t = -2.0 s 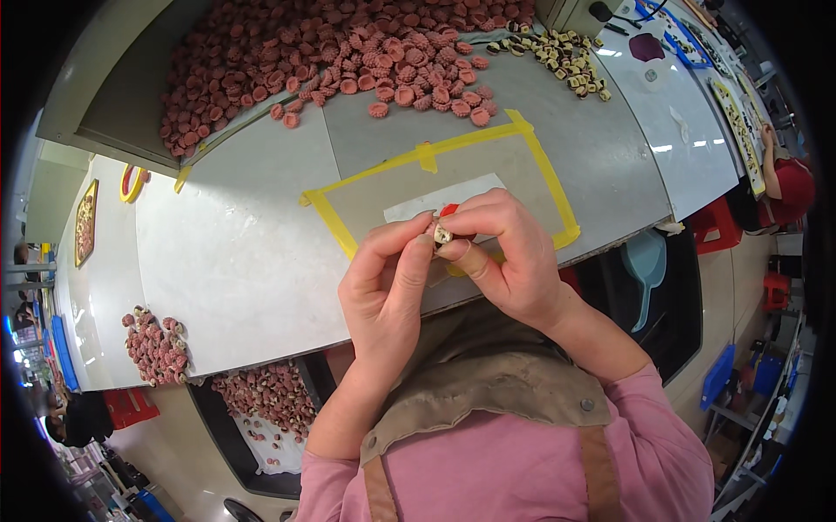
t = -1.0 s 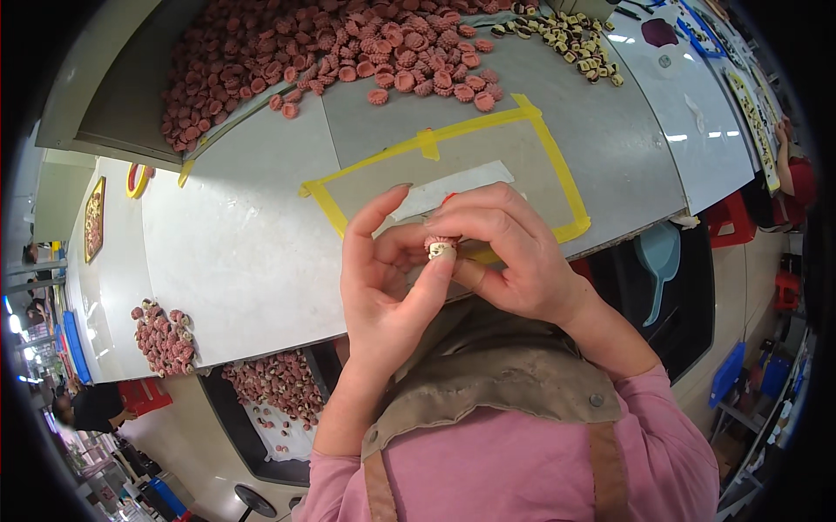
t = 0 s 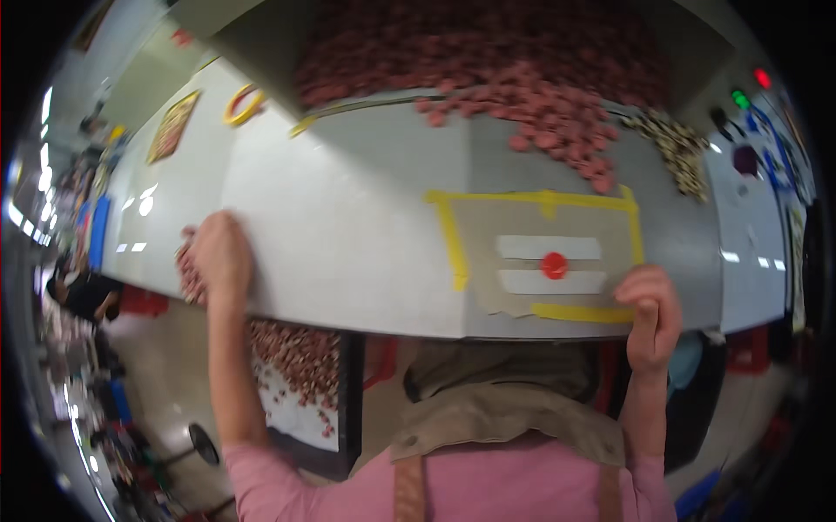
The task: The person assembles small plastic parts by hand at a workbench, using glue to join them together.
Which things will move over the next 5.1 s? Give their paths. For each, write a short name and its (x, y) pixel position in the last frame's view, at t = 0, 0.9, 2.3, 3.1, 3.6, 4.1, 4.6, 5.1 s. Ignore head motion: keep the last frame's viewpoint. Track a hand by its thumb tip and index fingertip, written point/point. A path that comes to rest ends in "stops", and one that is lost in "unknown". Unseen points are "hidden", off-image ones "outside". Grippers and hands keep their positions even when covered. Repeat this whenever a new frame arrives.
pink textured plastic cap: hidden (424, 121) (507, 240) (526, 256) (534, 261) (547, 287) (542, 279) hidden
cream and black plastic figure: hidden hidden (607, 247) (567, 259) (544, 268) (554, 292) (545, 287) hidden
left hand: (230, 222)/(228, 223) (432, 128)/(435, 110) (482, 242)/(505, 213) (510, 254)/(529, 232) (527, 273)/(534, 244) (562, 303)/(550, 256) (542, 296)/(539, 268) (216, 226)/(206, 222)
right hand: (641, 298)/(624, 298) (662, 168)/(667, 155) (620, 256)/(617, 238) (576, 275)/(573, 255) (546, 284)/(553, 259) (538, 301)/(553, 273) (548, 299)/(545, 265) (665, 274)/(677, 253)

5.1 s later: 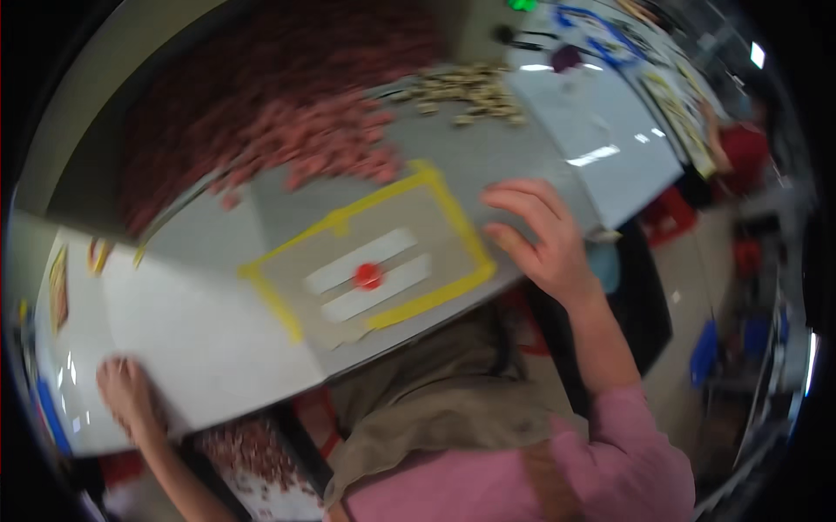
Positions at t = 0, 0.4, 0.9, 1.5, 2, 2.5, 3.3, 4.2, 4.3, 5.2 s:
crumpled white tissue: (602, 129) (559, 160) (444, 243) (413, 279) (397, 258) (493, 210) (574, 171) stops
pink textured plastic cap: (230, 200) (230, 200) (230, 200) (230, 200) (230, 200) (230, 200) (219, 216) (331, 274) (329, 278) (352, 280)
cream and black plastic figure: hidden hidden hidden hidden hidden hidden hidden (422, 205) (411, 231) (370, 275)
left hand: (126, 364)/(117, 364) (217, 299)/(215, 220) (246, 314)/(304, 214) unknown
right hand: (503, 224)/(504, 197) (617, 137)/(625, 121) (471, 264)/(454, 240) (446, 264)/(435, 254) (426, 242)/(420, 232) (601, 142)/(600, 131) (446, 135)/(443, 123) (438, 207)/(429, 194) (428, 227)/(418, 214) (387, 281)/(376, 258)

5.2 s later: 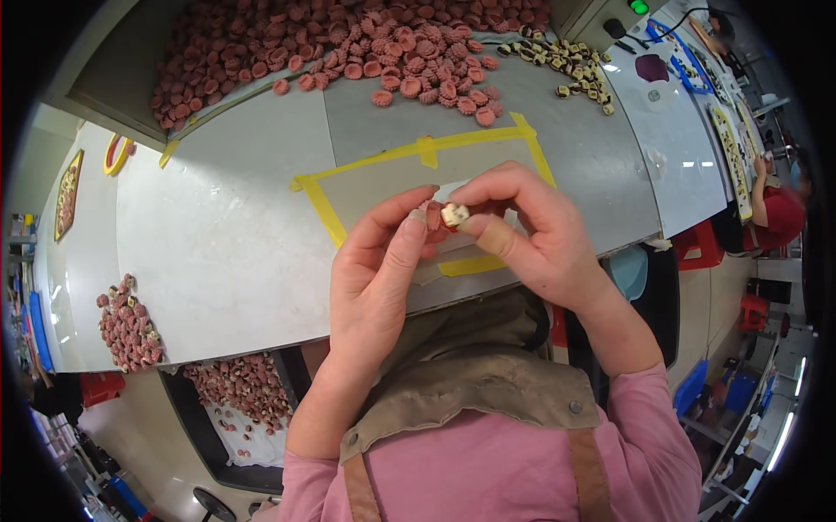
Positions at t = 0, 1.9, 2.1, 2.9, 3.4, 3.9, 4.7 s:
pink textured plastic cap: (381, 98) (381, 98) (374, 99) (395, 209) (396, 215) (417, 222) (430, 227)
cream and black plastic figure: hidden (551, 123) (507, 173) (498, 160) (451, 216) (459, 217) (441, 231)
left hand: (413, 221)/(422, 190) (300, 159)/(292, 128) (376, 113)/(373, 85) (378, 210)/(396, 178) (374, 224)/(387, 187) (397, 229)/(410, 195) (423, 246)/(431, 215)
right hand: (474, 223)/(464, 196) (559, 128)/(553, 111) (518, 182)/(501, 164) (513, 167)/(504, 152) (467, 223)/(455, 204) (471, 228)/(462, 205) (446, 252)/(451, 222)

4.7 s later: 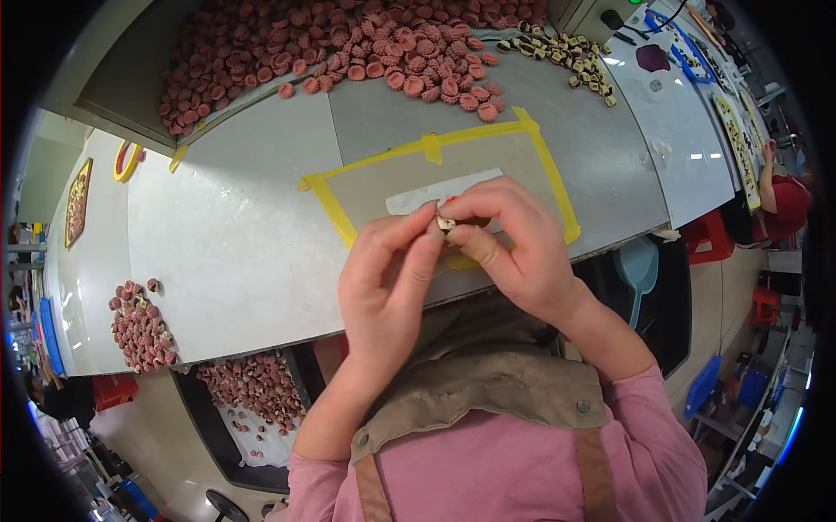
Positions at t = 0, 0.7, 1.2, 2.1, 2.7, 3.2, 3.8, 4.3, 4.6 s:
pink textured plastic cap: (436, 222) (446, 249) hidden hidden hidden hidden hidden hidden hidden
cream and black plastic figure: (447, 224) (458, 251) hidden hidden hidden hidden hidden hidden hidden
pink textured plastic cap: hidden hidden hidden hidden (301, 160) (383, 200) (391, 206) (407, 210) (428, 212)
cream and black plastic figure: hidden hidden hidden (508, 166) (513, 163) (512, 164) (454, 208) (460, 204) (451, 206)
left hand: (429, 240)/(436, 209) (463, 266)/(420, 189) (180, 265)/(171, 253) (406, 100)/(394, 82) (291, 169)/(301, 139) (357, 201)/(378, 171) (361, 213)/(390, 180) (382, 217)/(398, 185) (399, 218)/(411, 191)
right hand: (452, 245)/(456, 215) (443, 263)/(443, 233) (575, 115)/(573, 93) (516, 177)/(501, 154) (523, 175)/(515, 151) (527, 170)/(513, 155) (469, 218)/(459, 200) (474, 212)/(463, 193) (465, 214)/(452, 190)

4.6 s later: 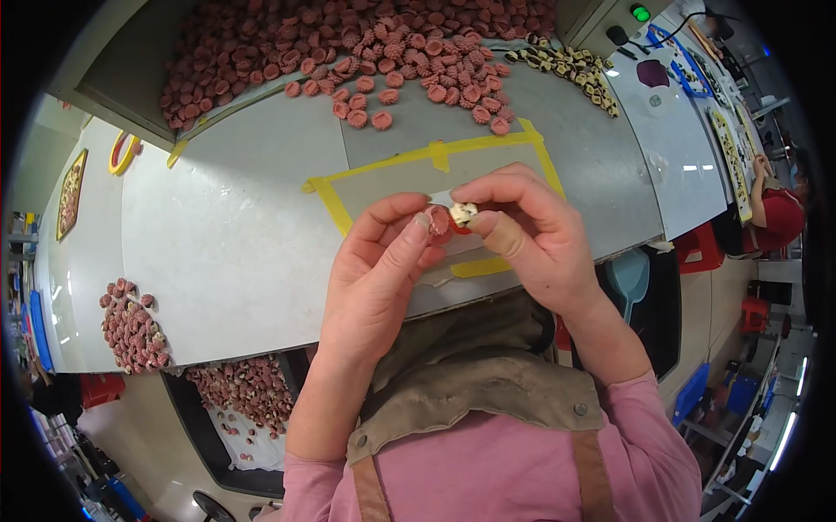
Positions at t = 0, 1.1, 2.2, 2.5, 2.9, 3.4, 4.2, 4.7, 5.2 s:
pink textured plastic cap: (438, 219) (452, 239) hidden hidden hidden hidden hidden hidden hidden
cream and black plastic figure: (462, 214) (463, 241) hidden hidden hidden hidden hidden hidden hidden
pink textured plastic cap: (357, 117) (357, 117) (357, 117) (346, 121) (335, 126) (320, 133) (429, 208) (423, 209) (444, 220)
cream and black plastic figure: hidden hidden hidden (546, 75) (544, 158) (517, 173) (478, 212) (464, 217) (458, 219)
left hand: (410, 224)/(420, 197) (463, 259)/(423, 188) (285, 145)/(291, 124) (362, 144)/(354, 130) (360, 141)/(352, 119) (341, 135)/(332, 121) (434, 224)/(428, 183) (407, 216)/(415, 186) (434, 232)/(440, 203)
right hand: (476, 223)/(463, 198) (449, 249)/(456, 225) (582, 86)/(578, 76) (547, 80)/(550, 67) (556, 171)/(543, 150) (519, 182)/(514, 162) (495, 221)/(483, 201) (482, 227)/(474, 209) (473, 231)/(464, 205)

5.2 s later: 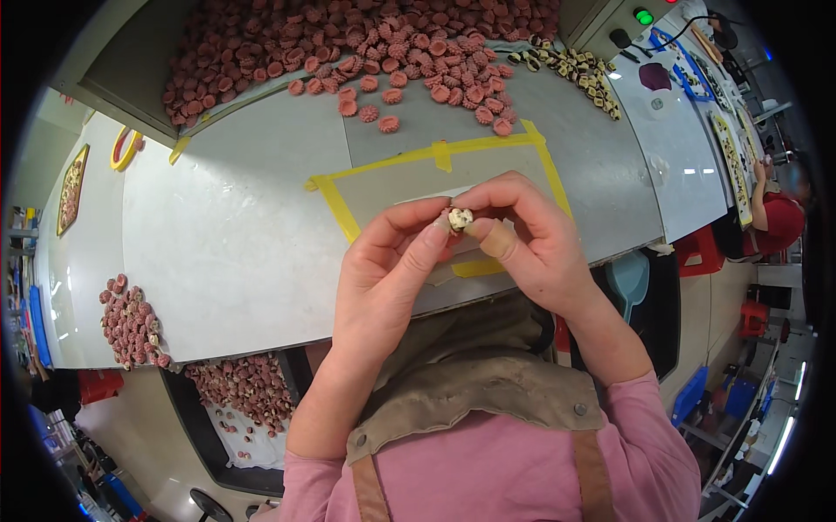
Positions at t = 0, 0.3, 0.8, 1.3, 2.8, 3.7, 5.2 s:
pink textured plastic cap: (445, 219) (446, 223) (458, 241) hidden hidden hidden hidden
cream and black plastic figure: (460, 218) (457, 226) (469, 242) hidden hidden hidden hidden
cream and black plastic figure: hidden hidden hidden hidden hidden (132, 236) (474, 238)
left hand: (435, 231)/(441, 202) (440, 241)/(433, 200) (476, 257)/(432, 180) (235, 186)/(234, 172) (99, 291)/(98, 282) (123, 248)/(133, 239) (440, 238)/(471, 221)
right hand: (474, 230)/(466, 204) (458, 246)/(461, 211) (459, 251)/(464, 227) (523, 202)/(520, 170) (594, 141)/(585, 128) (613, 160)/(606, 144) (476, 263)/(459, 224)

